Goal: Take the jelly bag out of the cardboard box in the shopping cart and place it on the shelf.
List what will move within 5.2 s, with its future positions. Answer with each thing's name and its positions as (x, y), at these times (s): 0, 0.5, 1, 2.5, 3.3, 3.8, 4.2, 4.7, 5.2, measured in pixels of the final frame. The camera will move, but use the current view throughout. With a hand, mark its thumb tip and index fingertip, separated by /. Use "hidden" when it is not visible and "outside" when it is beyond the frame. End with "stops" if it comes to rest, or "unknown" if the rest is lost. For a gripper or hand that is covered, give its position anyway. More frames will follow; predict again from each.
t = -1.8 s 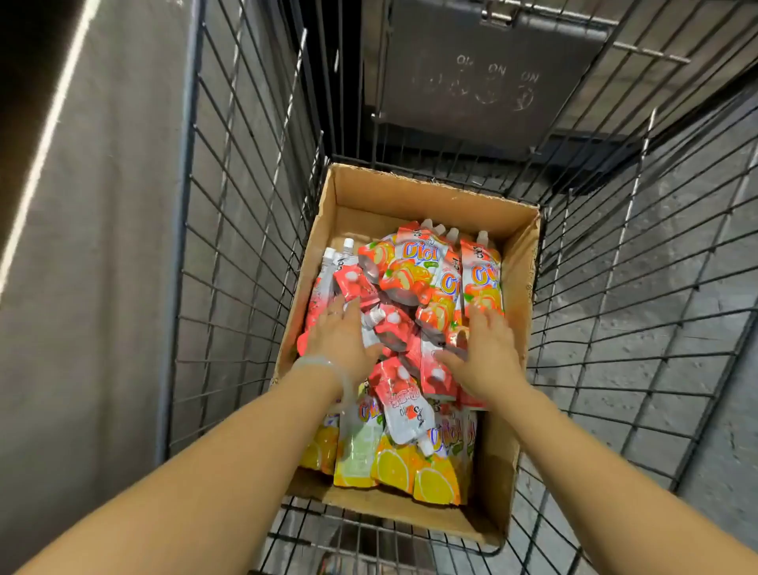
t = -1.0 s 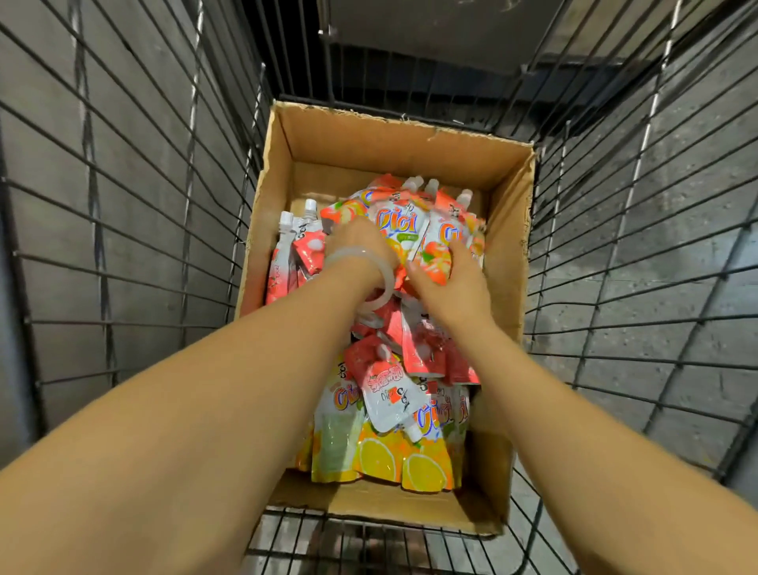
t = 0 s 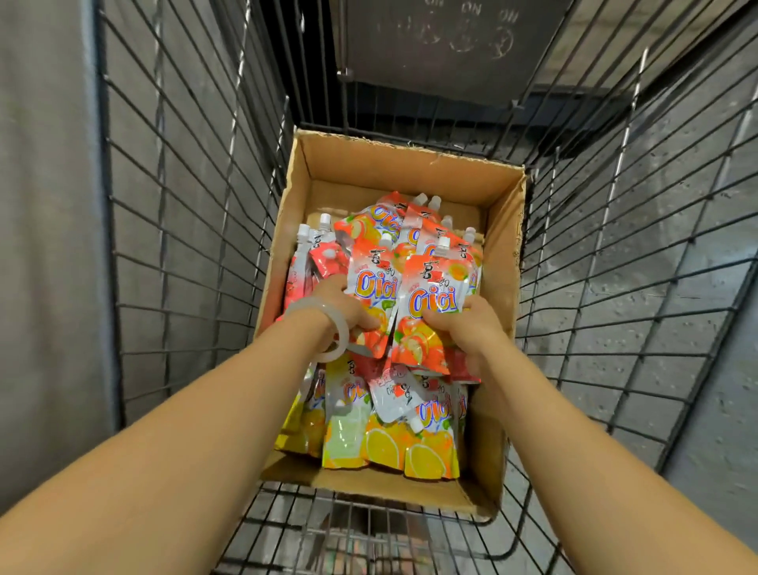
orange-red jelly pouch: (373, 293) (333, 296) hidden hidden hidden hidden hidden hidden hidden
orange-red jelly pouch: (428, 311) (435, 297) hidden hidden hidden hidden hidden hidden hidden
left hand: (376, 328)/(367, 297) (349, 320)/(340, 285) outside unknown
right hand: (418, 315)/(429, 305) (414, 307)/(419, 278) outside/(446, 490) unknown

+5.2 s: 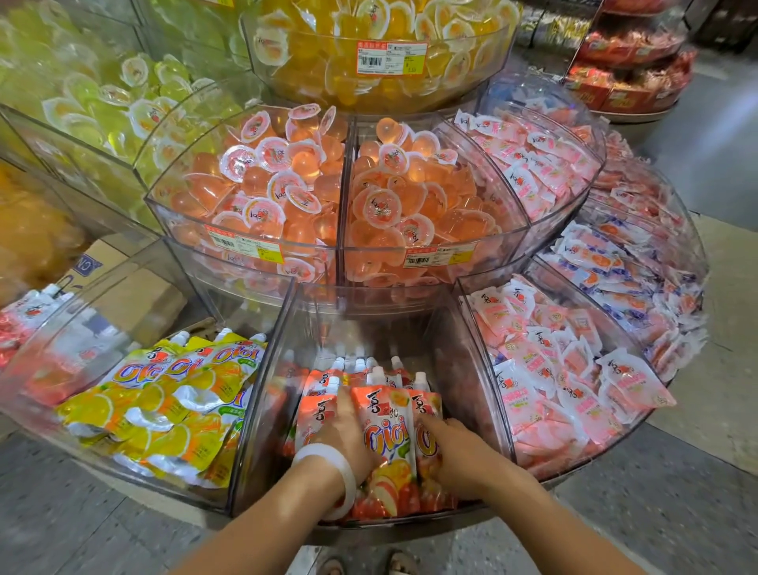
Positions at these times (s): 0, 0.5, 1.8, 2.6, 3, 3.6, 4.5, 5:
left hand: (380, 447)/(342, 373) (393, 476)/(391, 389) outside unknown
right hand: (429, 460)/(413, 402) (388, 474)/(411, 393) outside unknown

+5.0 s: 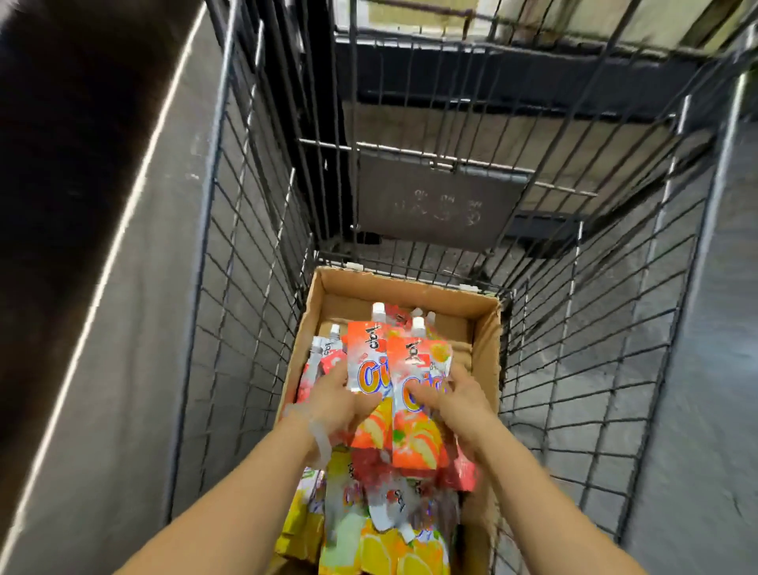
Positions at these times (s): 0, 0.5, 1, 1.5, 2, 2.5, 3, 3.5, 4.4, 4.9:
orange-red jelly pouch: (372, 384) outside hidden hidden hidden hidden hidden hidden hidden hidden
orange-red jelly pouch: (418, 400) (435, 548) hidden hidden hidden hidden hidden hidden hidden hidden
left hand: (377, 399)/(376, 371) outside unknown
right hand: (409, 388)/(416, 367) outside/(409, 529) unknown

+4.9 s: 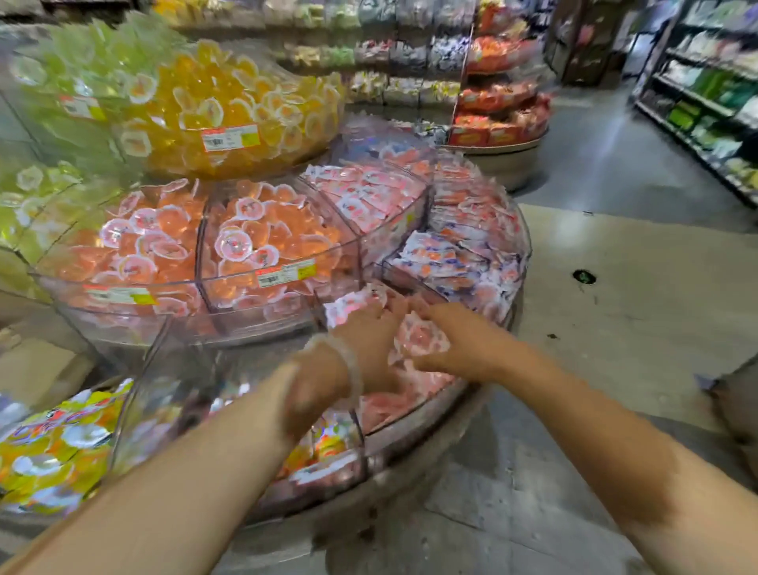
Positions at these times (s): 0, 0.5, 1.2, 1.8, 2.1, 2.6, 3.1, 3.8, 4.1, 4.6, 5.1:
left hand: (402, 384)/(403, 309) outside outside outside outside outside outside outside outside outside outside
right hand: (410, 364)/(411, 318) outside outside outside outside outside outside outside outside outside outside

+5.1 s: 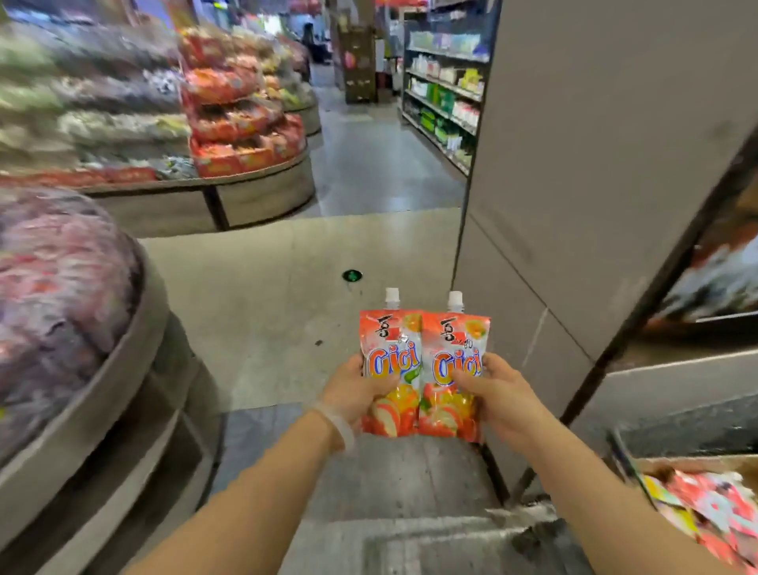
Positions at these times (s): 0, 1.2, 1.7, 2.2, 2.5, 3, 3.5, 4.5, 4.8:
orange-red jelly pouch: (392, 371) outside outside outside outside outside outside outside hidden
orange-red jelly pouch: (454, 375) outside outside outside outside outside outside outside hidden
left hand: (400, 381)/(398, 361) outside outside outside outside outside outside outside outside
right hand: (447, 375)/(449, 359) outside outside outside outside outside outside outside outside

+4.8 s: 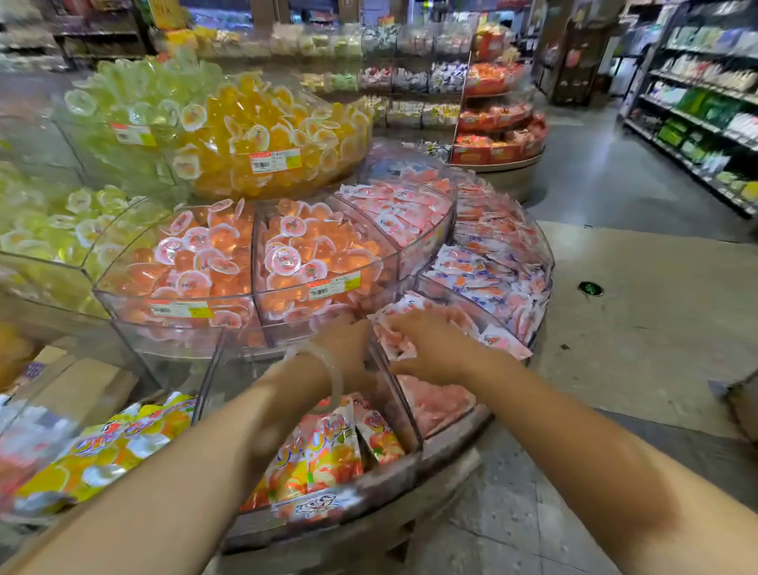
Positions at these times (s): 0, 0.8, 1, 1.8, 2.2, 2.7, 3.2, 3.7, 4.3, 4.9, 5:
left hand: (384, 385)/(377, 329) outside outside outside outside outside outside outside outside outside outside
right hand: (386, 364)/(386, 322) outside outside outside outside outside outside outside outside outside outside

